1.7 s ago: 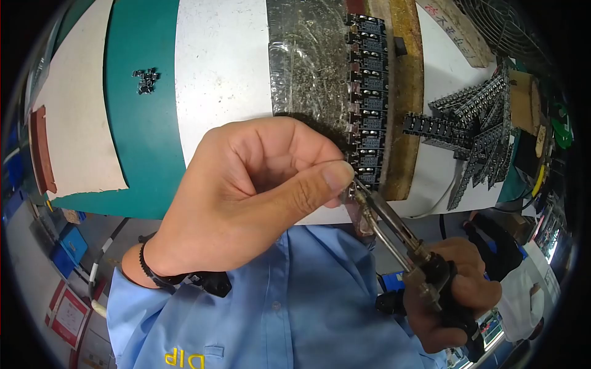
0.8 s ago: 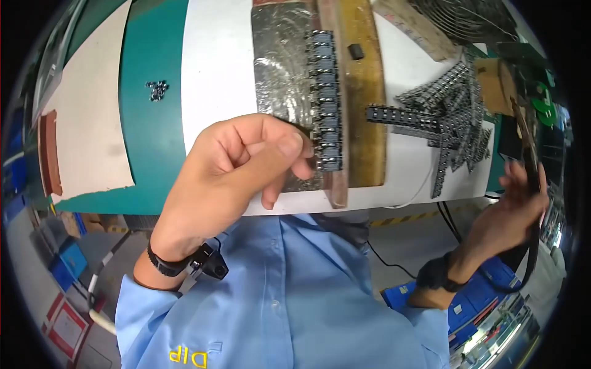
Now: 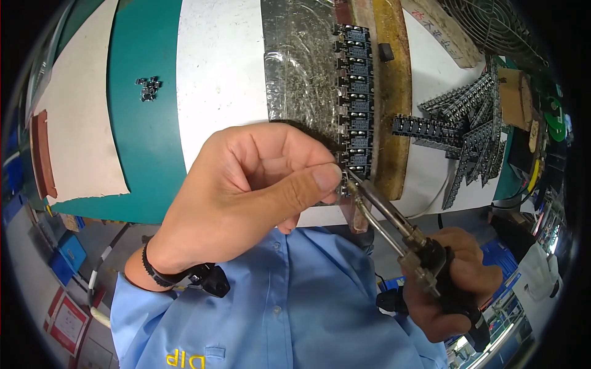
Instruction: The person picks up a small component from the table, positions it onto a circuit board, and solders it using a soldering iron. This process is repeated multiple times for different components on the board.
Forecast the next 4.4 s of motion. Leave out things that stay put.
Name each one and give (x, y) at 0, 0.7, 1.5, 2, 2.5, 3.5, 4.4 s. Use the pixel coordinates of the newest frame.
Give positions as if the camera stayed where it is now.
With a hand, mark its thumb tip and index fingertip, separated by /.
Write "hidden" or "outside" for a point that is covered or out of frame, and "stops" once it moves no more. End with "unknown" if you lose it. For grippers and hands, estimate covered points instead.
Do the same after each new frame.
black soldering iron with solder feed tube: (430, 256) (436, 253) (422, 265) (422, 263) (410, 264) (463, 276) (451, 283)
left hand: (334, 172)/(326, 177) (330, 171)/(323, 174) (336, 183)/(329, 187) (330, 180)/(322, 188) (325, 182)/(321, 189) (365, 187)/(362, 191) (342, 179)/(341, 186)
right hand: (430, 337)/(465, 265) (436, 337)/(463, 258) (431, 331)/(451, 279) (423, 320)/(441, 264) (412, 318)/(430, 268) (462, 326)/(489, 287) (447, 368)/(483, 298)

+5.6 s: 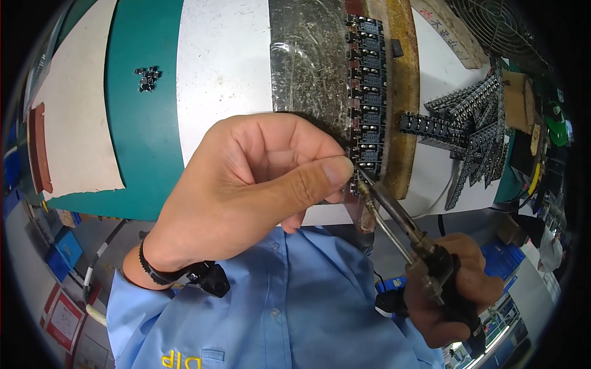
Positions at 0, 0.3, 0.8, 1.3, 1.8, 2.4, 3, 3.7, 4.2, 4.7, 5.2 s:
black soldering iron with solder feed tube: (436, 262) (443, 263) (463, 266) (440, 287) outside hidden hidden hidden hidden outside (491, 346)
left hand: (343, 167)/(333, 173) (346, 166)/(336, 172) (358, 173)/(355, 178) (308, 205)/(318, 208) (53, 161)/(57, 153) unknown
right hand: (432, 351)/(470, 274) (432, 353)/(473, 273) (465, 346)/(484, 275) (443, 368)/(465, 294) outside unknown

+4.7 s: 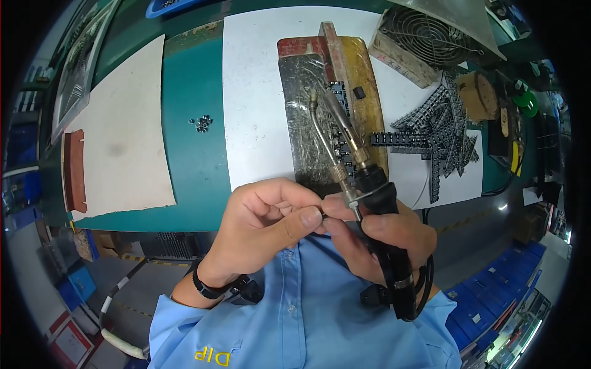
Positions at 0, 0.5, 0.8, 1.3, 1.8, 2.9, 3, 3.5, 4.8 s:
black soldering iron with solder feed tube: (375, 194) (396, 193) (398, 197) (395, 199) (392, 197) (414, 177) (422, 180) (403, 187) (393, 205)
small black and silver component: (322, 213) (348, 221) (355, 225) (355, 225) (347, 223) (337, 169) stops
left hand: (315, 212)/(317, 211) (340, 224)/(338, 210) (350, 228)/(349, 215) (347, 228)/(348, 215) (339, 225)/(340, 216) (329, 168)/(330, 169) (332, 165)/(332, 167) (332, 166)/(334, 166) (333, 164)/(330, 169)
right hand: (335, 233)/(359, 209) (361, 238)/(377, 208) (392, 232)/(414, 207) (379, 237)/(401, 217) (341, 242)/(356, 228) (376, 245)/(384, 221) (404, 247)/(413, 225) (385, 224)/(394, 194) (408, 249)/(410, 203)

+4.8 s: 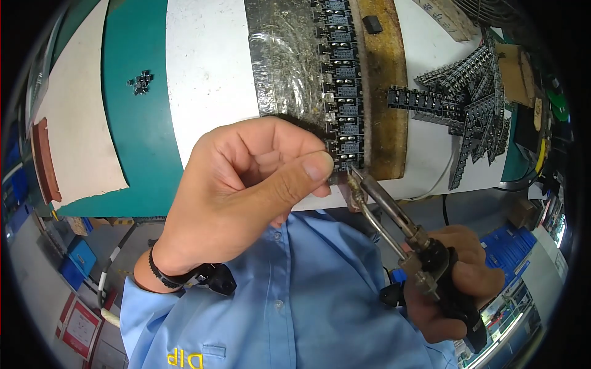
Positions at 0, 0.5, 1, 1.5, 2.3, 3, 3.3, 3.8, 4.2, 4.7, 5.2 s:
black soldering iron with solder feed tube: (432, 258) (424, 255) (423, 260) (414, 257) (565, 165) (427, 270) (423, 256) (429, 263) (423, 247) (512, 302) (564, 161)
small black and silver component: (334, 164) (332, 163) (330, 164) (323, 165) (323, 169) (322, 172) (327, 165) (326, 167) (327, 160) (403, 205) (356, 184)
left hand: (324, 159)/(318, 164) (322, 158)/(313, 167) (319, 160)/(310, 168) (310, 163)/(302, 172) (385, 183)/(382, 189) (305, 171)/(309, 170) (316, 166)/(310, 159) (314, 168)/(305, 167) (316, 161)/(308, 161) (399, 218)/(369, 205) (388, 188)/(384, 187)
right hand: (430, 351)/(464, 269) (416, 346)/(460, 261) (413, 349)/(450, 272) (412, 349)/(445, 269) unknown

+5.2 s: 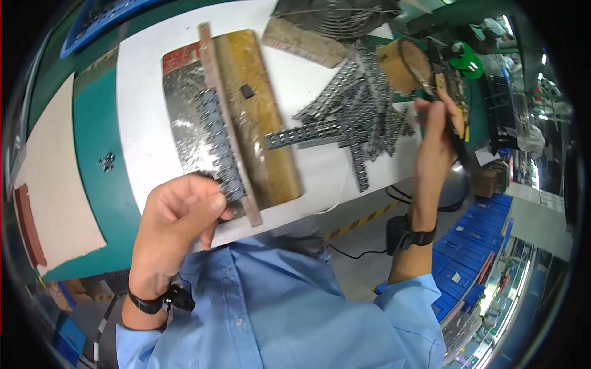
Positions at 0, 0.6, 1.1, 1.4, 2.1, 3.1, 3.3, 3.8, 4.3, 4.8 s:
black soldering iron with solder feed tube: (443, 113) (286, 235) (266, 228) (275, 231) (298, 209) (382, 350) (356, 348) (303, 349) (314, 332) (361, 354)
dark circuit board strip: (220, 145) (220, 145) (220, 145) (220, 145) (220, 145) (207, 173) (227, 223) (225, 264) (229, 270) (260, 313)
left hand: (219, 198)/(223, 199) (188, 199)/(196, 201) (192, 196)/(193, 200) (193, 195)/(193, 199) (200, 194)/(206, 200) (182, 171)/(160, 137) (213, 243)/(203, 221) (222, 254)/(232, 246) (226, 247)/(245, 242) (203, 267)/(208, 230)
right hand: (446, 105)/(439, 95) (317, 294)/(305, 230) (276, 284)/(286, 227) (288, 282)/(299, 226) (329, 276)/(312, 210) outside/(383, 337) (305, 352)/(333, 363) (266, 343)/(284, 367) (276, 339)/(286, 350) (299, 351)/outside

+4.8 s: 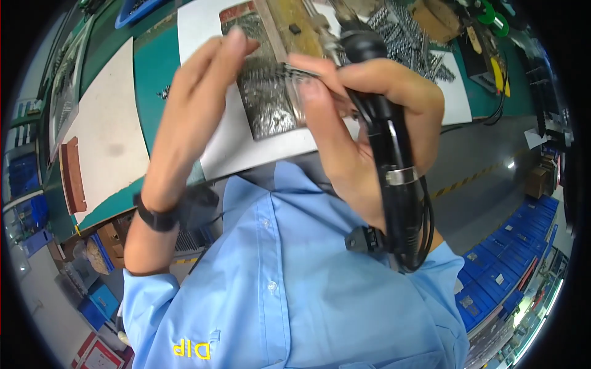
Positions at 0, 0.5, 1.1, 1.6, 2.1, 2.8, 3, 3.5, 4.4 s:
black soldering iron with solder feed tube: (369, 74) (310, 33) outside outside outside (493, 58) (496, 71) (507, 81) (526, 115)
dark circuit board strip: (275, 74) (261, 148) (251, 115) outside outside outside stops
left hand: (240, 45)/(249, 44) (199, 98)/(217, 115) (199, 38)/(209, 52) unknown
right hand: (306, 100)/(339, 79) (270, 82)/(299, 58) (274, 37)/(296, 0) outside outside (470, 51)/(490, 53) (475, 63)/(494, 68) (494, 81)/(505, 79) (517, 106)/(525, 113)

